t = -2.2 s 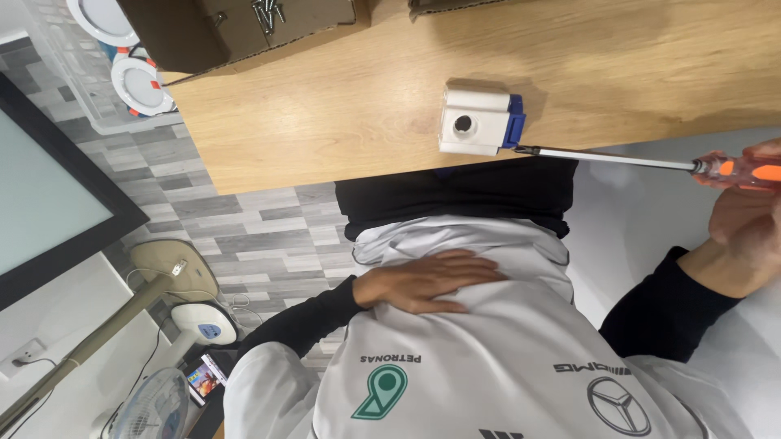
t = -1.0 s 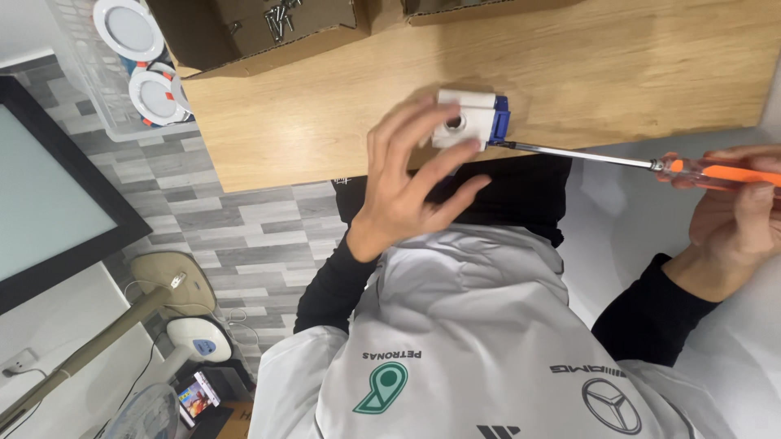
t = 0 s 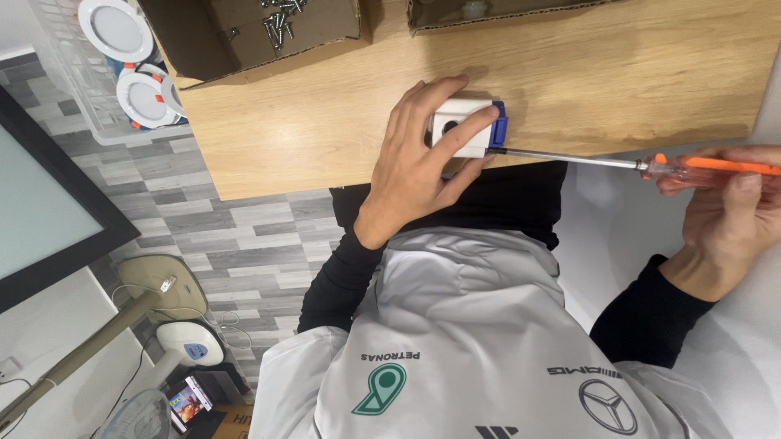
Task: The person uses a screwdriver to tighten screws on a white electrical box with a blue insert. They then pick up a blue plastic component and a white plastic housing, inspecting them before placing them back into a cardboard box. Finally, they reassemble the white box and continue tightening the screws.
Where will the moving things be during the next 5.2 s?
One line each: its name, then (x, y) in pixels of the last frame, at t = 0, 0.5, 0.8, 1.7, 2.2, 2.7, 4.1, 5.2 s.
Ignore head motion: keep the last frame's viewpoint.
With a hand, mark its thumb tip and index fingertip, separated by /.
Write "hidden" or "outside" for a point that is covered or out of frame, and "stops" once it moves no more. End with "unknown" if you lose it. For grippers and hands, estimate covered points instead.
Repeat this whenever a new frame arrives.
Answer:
orange-handled screwdriver: (644, 166) (636, 166) (629, 165) (621, 157) (619, 157) (622, 155) (620, 158) (629, 161)
white plastic box with blue insert: (467, 128) (467, 128) (468, 127) (454, 120) stops
left hand: (487, 147)/(490, 110) (492, 147)/(490, 109) (492, 147)/(491, 107) (476, 137)/(475, 98) stops
right hand: (746, 174)/(726, 158) (690, 186)/(719, 169) (717, 159)/(692, 146) (677, 160)/(688, 153) (688, 151)/(684, 147) (697, 155)/(685, 137) (701, 146)/(677, 147) (671, 176)/(703, 166)

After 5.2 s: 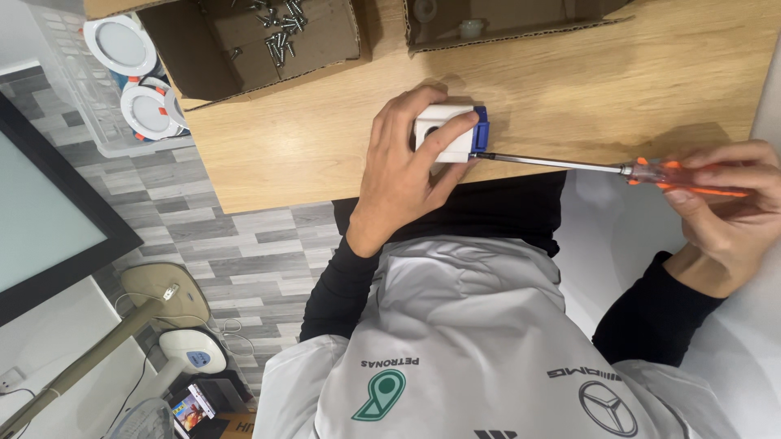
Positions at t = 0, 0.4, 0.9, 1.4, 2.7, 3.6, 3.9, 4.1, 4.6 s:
orange-handled screwdriver: (625, 171) (620, 171) (619, 170) (620, 170) (657, 180) (646, 157) (630, 159) (620, 157) (607, 161)
left hand: (474, 148)/(471, 115) (473, 149)/(471, 114) (472, 149)/(471, 114) (474, 148)/(471, 113) (314, 84)/(280, 100) (471, 145)/(453, 116) (473, 156)/(454, 138) (460, 151)/(465, 129) (461, 153)/(467, 127)
right hand: (667, 186)/(698, 176) (677, 174)/(688, 160) (686, 172)/(676, 164) (680, 183)/(682, 172) (709, 205)/(725, 206) (744, 169)/(741, 154) (722, 169)/(724, 153) (708, 167)/(712, 151) (697, 161)/(672, 150)

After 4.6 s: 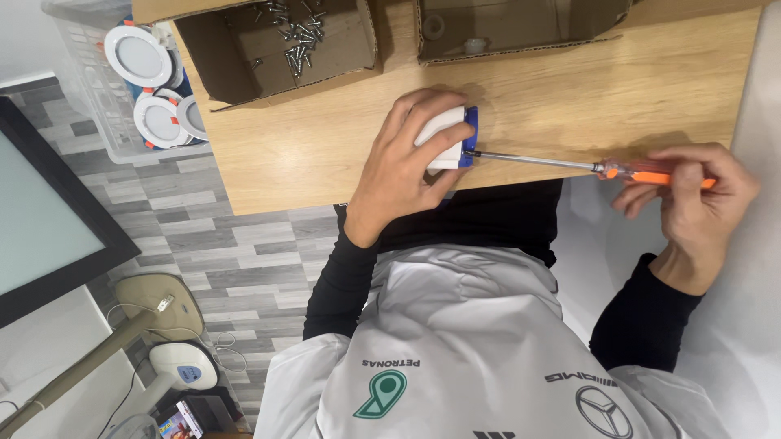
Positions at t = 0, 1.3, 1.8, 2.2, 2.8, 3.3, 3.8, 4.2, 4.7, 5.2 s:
right hand: (682, 166)/(659, 159) (645, 184)/(665, 157) (643, 179)/(665, 166) (655, 161)/(644, 159) (659, 161)/(645, 159) (661, 167)/(645, 157) (639, 187)/(666, 174) (647, 175)/(655, 161) (664, 168)/(647, 160) (652, 176)/(655, 157)

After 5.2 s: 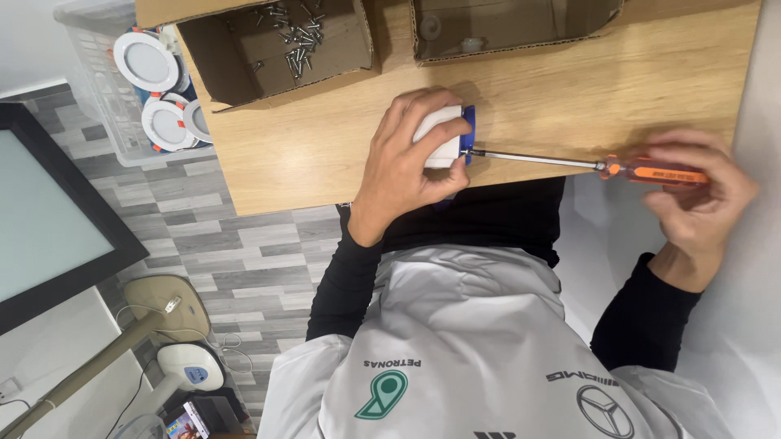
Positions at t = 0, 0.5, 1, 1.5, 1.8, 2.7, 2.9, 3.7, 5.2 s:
orange-handled screwdriver: (599, 166) (607, 166) (616, 164) (626, 164) (626, 151) (623, 163) (614, 161) (600, 167) (595, 164)
left hand: (461, 148)/(465, 128) (470, 146)/(465, 128) (445, 142)/(434, 135) (303, 83)/(296, 92) (469, 156)/(440, 105) (480, 154)/(458, 130) (478, 156)/(466, 135) (473, 155)/(481, 134) (470, 151)/(486, 133)
right hand: (651, 173)/(655, 155) (648, 184)/(663, 169) (654, 191)/(675, 176) (670, 191)/(688, 178) (698, 176)/(710, 156) (717, 174)/(716, 163) (706, 174)/(706, 163) (686, 165)/(655, 165) (673, 150)/(655, 141)

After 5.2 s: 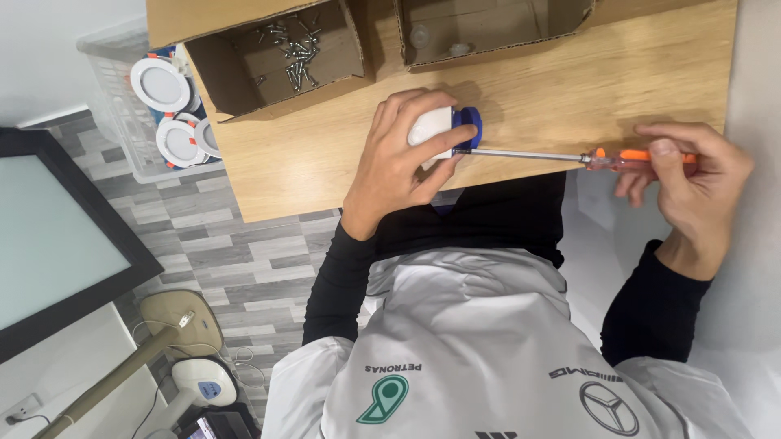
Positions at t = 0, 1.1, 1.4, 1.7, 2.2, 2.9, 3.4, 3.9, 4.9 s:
orange-handled screwdriver: (586, 159) (593, 158) (590, 159) (596, 157) (594, 157) (593, 157) (594, 154) (600, 151) (612, 157)
left hand: (459, 148)/(473, 130) (458, 149)/(472, 130) (457, 149)/(472, 130) (457, 148)/(472, 130) (459, 148)/(472, 131) (454, 151)/(471, 130) (453, 148)/(470, 131) (457, 147)/(468, 133) (464, 147)/(462, 148)
right hand: (660, 141)/(643, 133) (632, 174)/(659, 156) (664, 141)/(644, 140) (650, 165)/(669, 150) (660, 142)/(655, 137) (660, 144)/(654, 137) (663, 155)/(660, 132) (641, 169)/(678, 144) (691, 170)/(679, 152)

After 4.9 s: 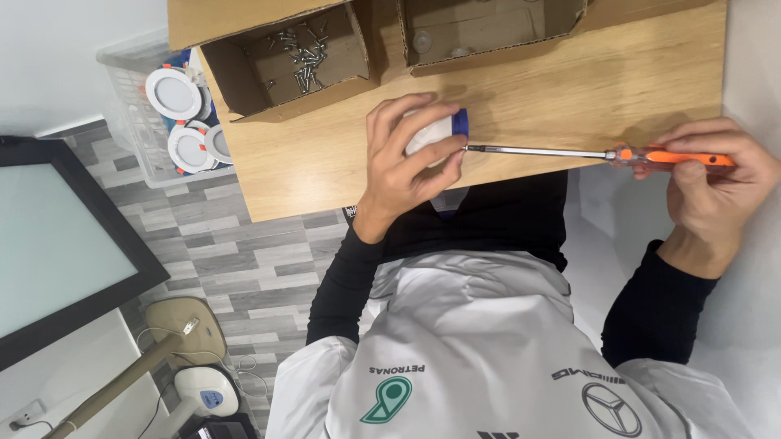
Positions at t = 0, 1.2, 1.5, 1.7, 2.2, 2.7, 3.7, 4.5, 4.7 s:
orange-handled screwdriver: (608, 155) (628, 116) (623, 131) (626, 137) (605, 150) (598, 152) (585, 163) stops
left hand: (463, 144)/(461, 144) (475, 158)/(441, 103) (478, 158)/(449, 116) (474, 156)/(450, 131) (472, 163)/(464, 142) (471, 161)/(464, 148) (463, 157)/(475, 144) stops
right hand: (684, 164)/(673, 148) (717, 139)/(718, 122) (737, 130)/(727, 125) (744, 130)/(728, 128) (715, 140)/(705, 134) (704, 134)/(680, 131) (666, 143)/(634, 151) (651, 149)/(643, 130) (647, 138)/(641, 138)

